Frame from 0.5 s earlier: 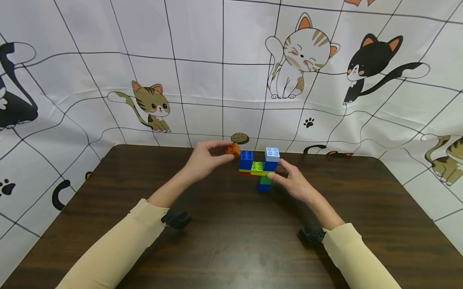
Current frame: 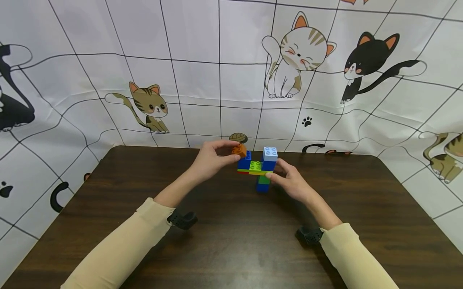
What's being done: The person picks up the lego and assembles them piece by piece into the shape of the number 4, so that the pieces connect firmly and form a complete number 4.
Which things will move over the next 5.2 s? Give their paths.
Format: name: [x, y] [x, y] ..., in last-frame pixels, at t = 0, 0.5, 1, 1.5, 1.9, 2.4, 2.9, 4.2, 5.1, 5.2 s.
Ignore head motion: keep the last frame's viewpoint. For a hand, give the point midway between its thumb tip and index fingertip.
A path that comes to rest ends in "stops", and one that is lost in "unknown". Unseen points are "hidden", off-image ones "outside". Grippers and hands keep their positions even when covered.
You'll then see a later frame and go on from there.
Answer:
left hand: [237, 151] [241, 151] [244, 149] [246, 148] [245, 148] [246, 149] [246, 149] [238, 165] [233, 170] [233, 169]

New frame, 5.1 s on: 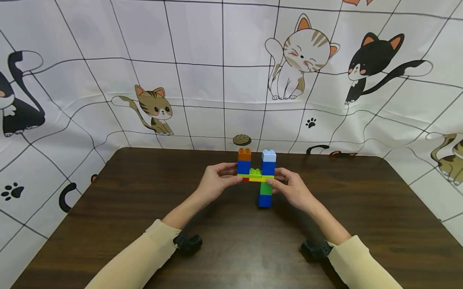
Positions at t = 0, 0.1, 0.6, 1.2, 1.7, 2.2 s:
orange lego brick: [245, 155] [244, 154] [241, 152] [239, 155] [240, 159] [239, 165]

